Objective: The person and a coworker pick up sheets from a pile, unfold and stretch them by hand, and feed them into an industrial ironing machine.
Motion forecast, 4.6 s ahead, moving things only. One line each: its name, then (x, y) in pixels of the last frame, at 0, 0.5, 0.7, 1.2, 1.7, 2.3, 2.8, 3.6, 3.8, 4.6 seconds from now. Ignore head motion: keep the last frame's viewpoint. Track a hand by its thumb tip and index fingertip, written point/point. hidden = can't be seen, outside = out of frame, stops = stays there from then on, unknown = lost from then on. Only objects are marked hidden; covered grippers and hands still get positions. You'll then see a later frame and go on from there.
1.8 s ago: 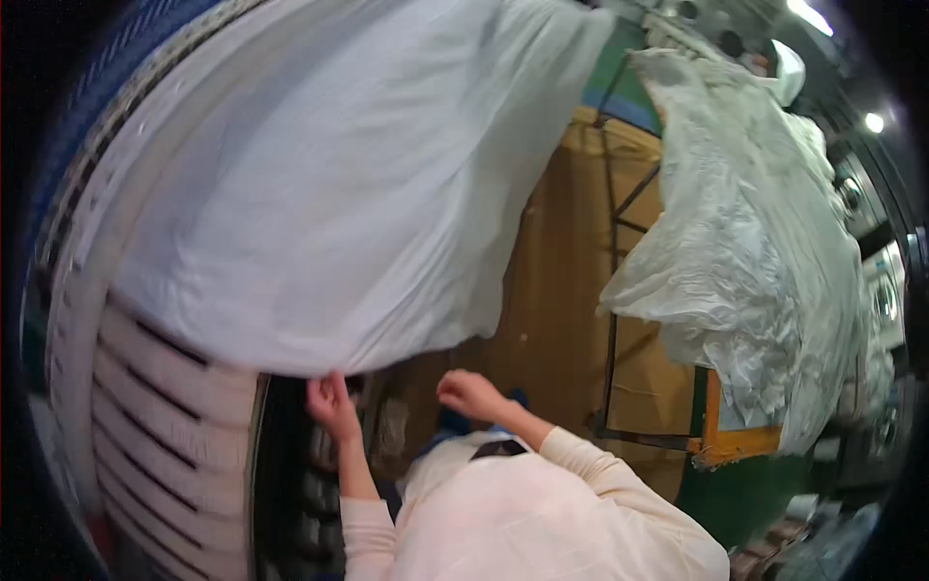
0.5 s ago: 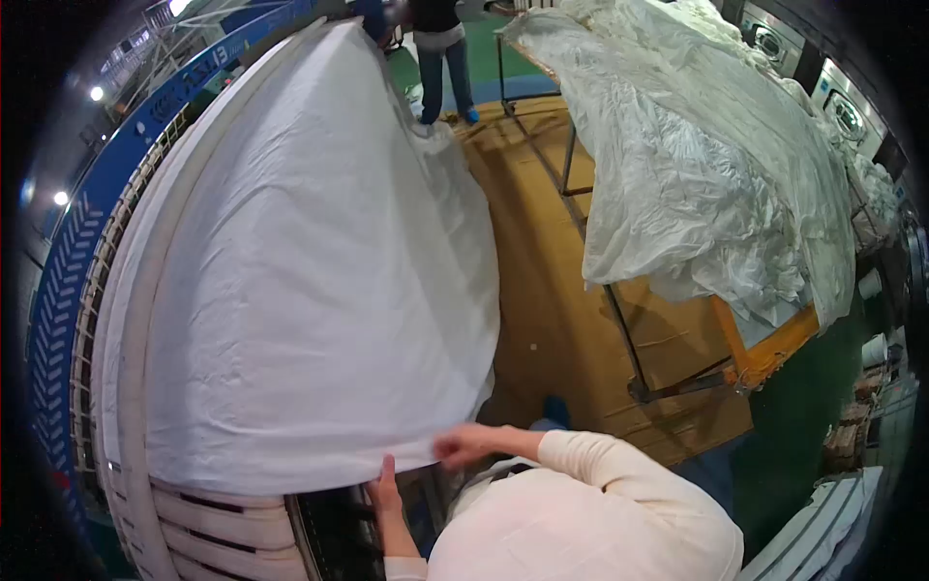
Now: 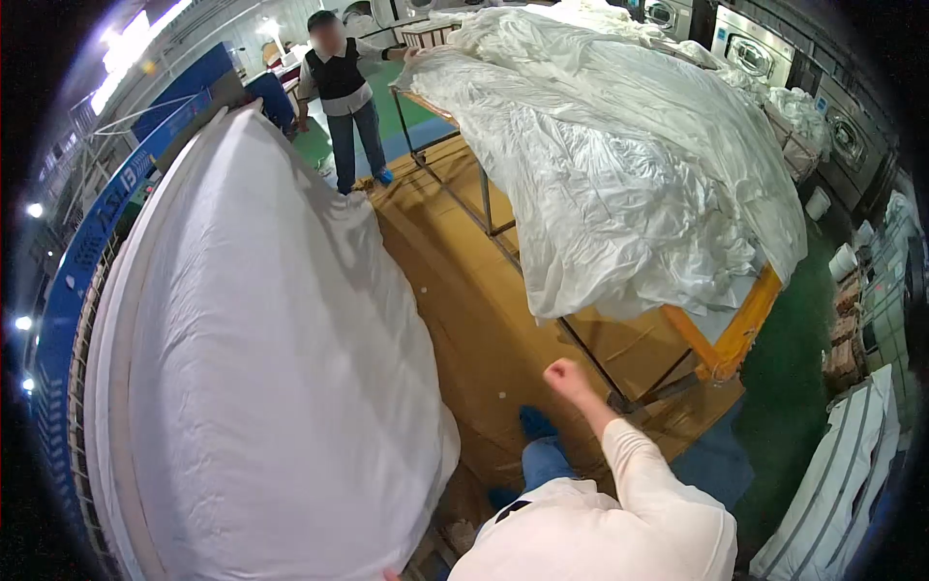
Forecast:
white bed sheet: (559, 113) (559, 113) (559, 113) (572, 114) (559, 96) (495, 167) (394, 207) (326, 243) (316, 254) (289, 328)

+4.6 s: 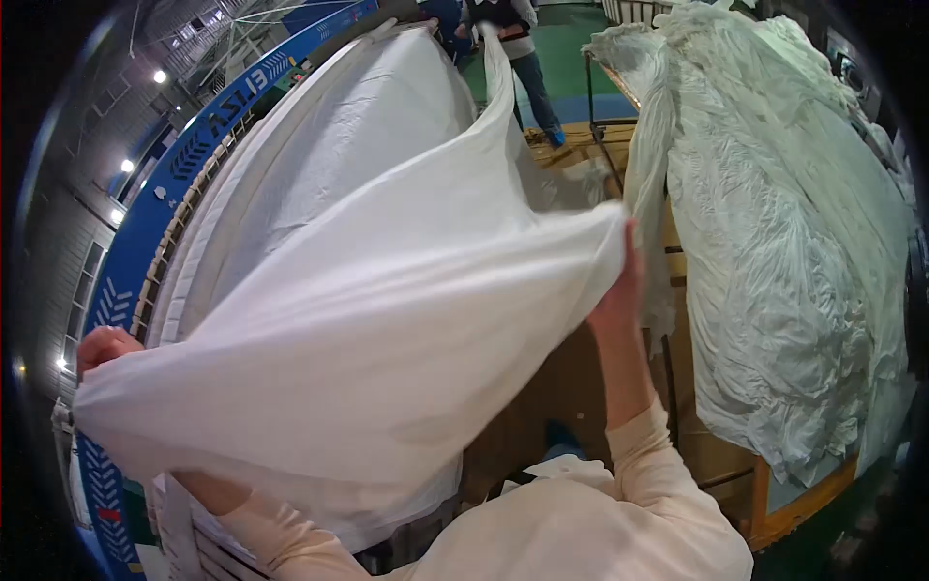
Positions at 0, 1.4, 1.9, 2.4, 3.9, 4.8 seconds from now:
white bed sheet: (399, 305) (459, 406) (474, 544) (485, 558) (502, 410) (468, 400)
left hand: (103, 377)/(92, 369) (422, 562)/(411, 530) outside outside (477, 536)/(489, 537) unknown
right hand: (625, 226)/(596, 212) (519, 509)/(512, 492) outside outside (549, 565)/(520, 561) (560, 500)/(535, 495)

